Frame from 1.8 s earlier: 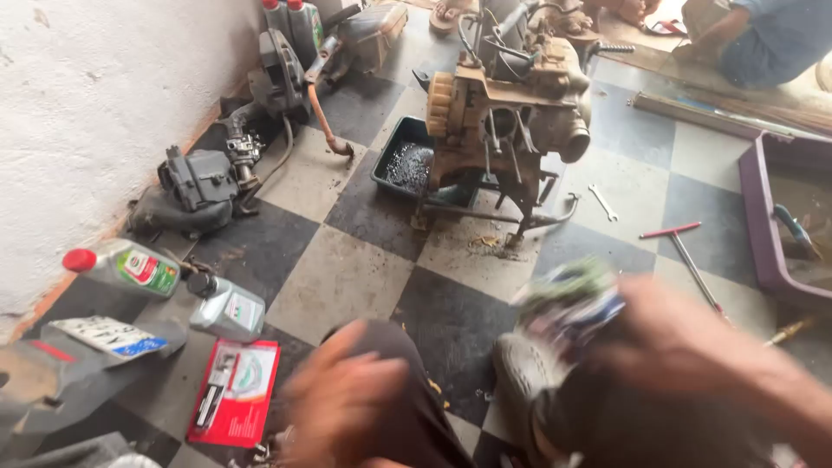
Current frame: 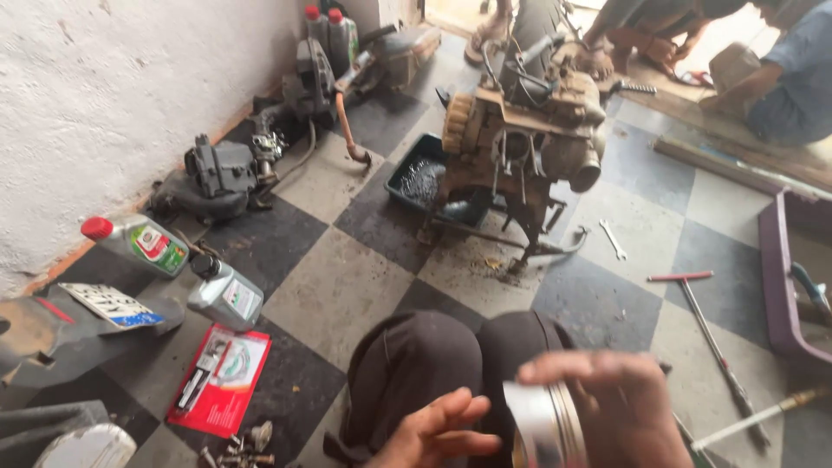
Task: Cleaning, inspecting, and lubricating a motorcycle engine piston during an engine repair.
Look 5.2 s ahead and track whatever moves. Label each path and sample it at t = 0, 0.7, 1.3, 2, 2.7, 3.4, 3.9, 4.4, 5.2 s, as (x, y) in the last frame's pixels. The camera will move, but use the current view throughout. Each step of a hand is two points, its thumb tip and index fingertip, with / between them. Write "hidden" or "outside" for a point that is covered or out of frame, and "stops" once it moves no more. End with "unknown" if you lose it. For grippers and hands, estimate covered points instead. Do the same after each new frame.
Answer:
silver engine piston: (546, 424) (497, 421) (489, 419) (507, 436) (512, 443) (519, 438) (516, 435) (516, 438) (526, 451)
left hand: (449, 419)/(469, 402) (482, 428)/(486, 377) (487, 433)/(478, 377) (521, 457)/(491, 406) (512, 449)/(496, 420) (535, 463)/(520, 454) (513, 449)/(497, 433) (511, 452)/(500, 433) (516, 462)/(501, 413)
right hand: (568, 442)/(590, 364) (513, 439)/(510, 395) (504, 451)/(493, 373) (519, 452)/(511, 377) (557, 445)/(527, 385) (580, 446)/(544, 366) (559, 449)/(559, 357) (581, 453)/(564, 371) (610, 454)/(589, 380)

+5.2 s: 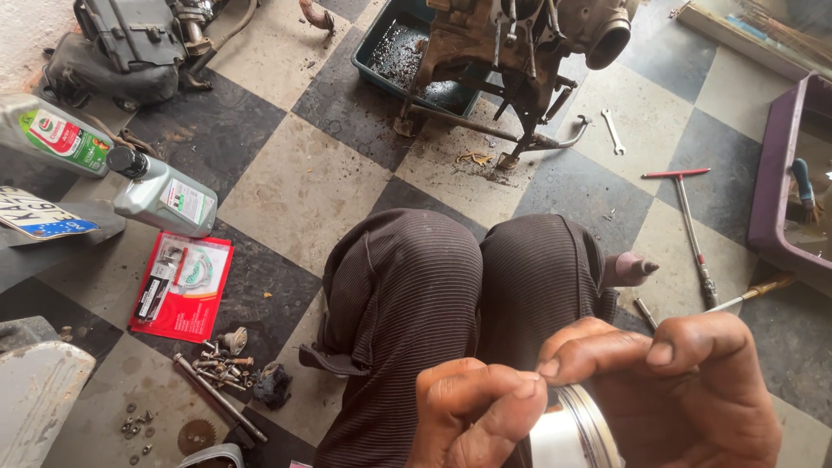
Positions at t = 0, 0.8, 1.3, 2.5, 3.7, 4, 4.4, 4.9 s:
silver engine piston: (572, 432) (570, 430) (540, 426) (560, 458) (549, 460) (554, 453) (515, 399) (509, 385)
left hand: (549, 432)/(540, 386) (547, 432)/(541, 384) (503, 421)/(502, 354) outside/(520, 450) (486, 434)/(501, 432) (527, 443)/(535, 443) (543, 466)/(491, 367) (513, 429)/(479, 358)
right hand: (699, 452)/(658, 346) (673, 453)/(655, 361) (662, 445)/(689, 392) (691, 456)/(620, 429) outside/(567, 419) outside/(546, 385) (578, 352)/(499, 363) (576, 407)/(518, 334)

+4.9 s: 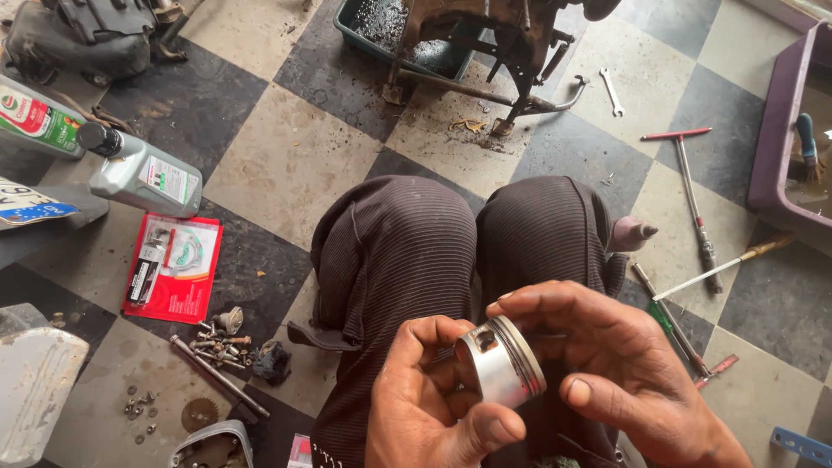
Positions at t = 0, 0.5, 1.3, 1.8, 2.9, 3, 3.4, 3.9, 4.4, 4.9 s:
silver engine piston: (501, 363) (498, 353) (492, 347) (491, 356) (480, 347) (483, 348) (485, 348) (500, 355) (514, 385) (508, 380)
left hand: (506, 413)/(469, 333) (489, 382)/(472, 335) (505, 377)/(469, 337) (521, 407)/(459, 343) (517, 391)/(452, 337) (520, 392)/(451, 335) (523, 393)/(451, 340) (522, 399)/(461, 342) (507, 417)/(485, 362) (502, 407)/(483, 361)
right hand: (573, 386)/(510, 308) (549, 395)/(516, 303) (517, 376)/(536, 350) (515, 389)/(538, 353) (491, 375)/(528, 354) (490, 369)/(528, 354) (493, 370)/(533, 363) (502, 409)/(551, 364) (557, 441)/(557, 374) (542, 431)/(551, 385)

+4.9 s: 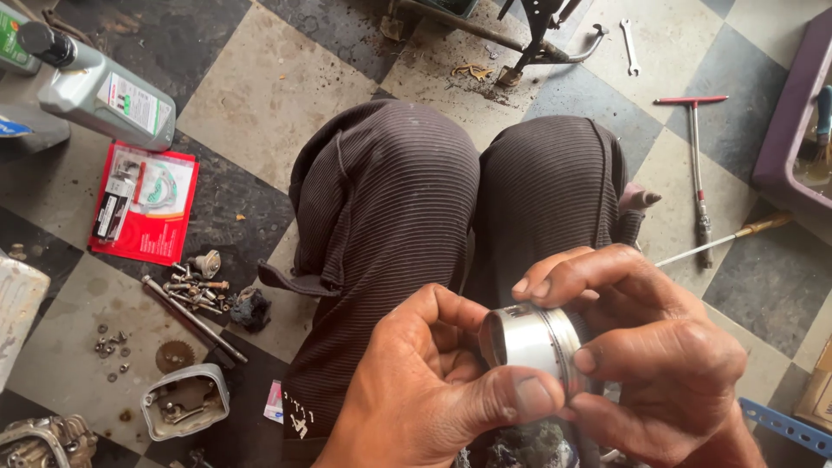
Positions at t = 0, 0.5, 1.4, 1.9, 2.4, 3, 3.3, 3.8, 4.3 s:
silver engine piston: (533, 348) (527, 349) (514, 344) (516, 343) (515, 342) (521, 348) (524, 350) (528, 353) (526, 346)
right hand: (571, 408)/(588, 360) (535, 402)/(575, 366) (518, 387)/(571, 364) (518, 389)/(574, 354) (520, 385)/(561, 363) (536, 394)/(580, 341) (566, 420)/(558, 303) (560, 415)/(559, 320) (553, 405)/(569, 306)

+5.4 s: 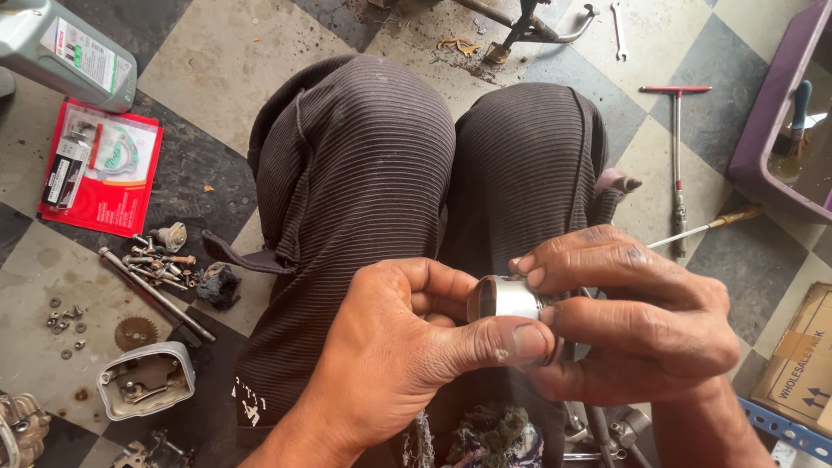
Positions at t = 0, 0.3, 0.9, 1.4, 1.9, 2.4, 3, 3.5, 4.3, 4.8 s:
silver engine piston: (512, 309) (522, 311) (514, 306) (568, 393) (567, 413) (550, 371) (571, 371) (549, 355) (496, 336) (485, 325)
left hand: (530, 334)/(496, 308) (534, 347)/(500, 304) (535, 352)/(499, 279) (539, 391)/(536, 376) (562, 380)/(570, 378) (554, 393)/(564, 400) (549, 389)/(591, 395) (547, 425)/(504, 297) (464, 307)/(483, 344) (436, 252)/(467, 366)
right hand: (515, 345)/(554, 304) (520, 346)/(558, 296) (518, 348)/(556, 300) (718, 431)/(665, 327) (736, 434)/(619, 398) (597, 431)/(620, 383) (615, 436)/(608, 340) (620, 440)/(579, 301) (556, 407)/(546, 294) (533, 395)/(534, 277)

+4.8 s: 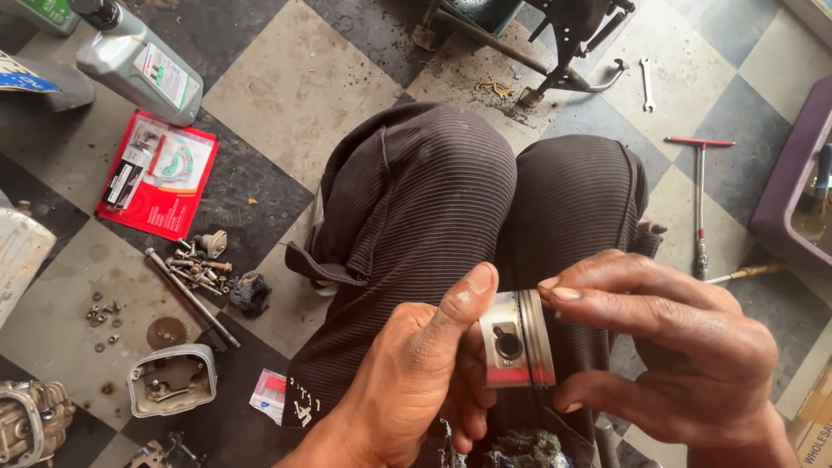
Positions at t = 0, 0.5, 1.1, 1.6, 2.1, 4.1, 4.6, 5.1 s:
silver engine piston: (516, 339) (520, 344) (526, 347) (528, 355) (533, 368) hidden (553, 169) (534, 191)
left hand: (470, 267)/(492, 380) (475, 267)/(488, 385) (484, 280)/(495, 386) (489, 297)/(494, 386) (494, 315)/(506, 366) unknown
right hand: (564, 407)/(567, 294) (539, 388)/(558, 309) (545, 397)/(557, 299) (563, 408)/(559, 293) (570, 426)/(576, 294) (650, 344)/(666, 339) unknown

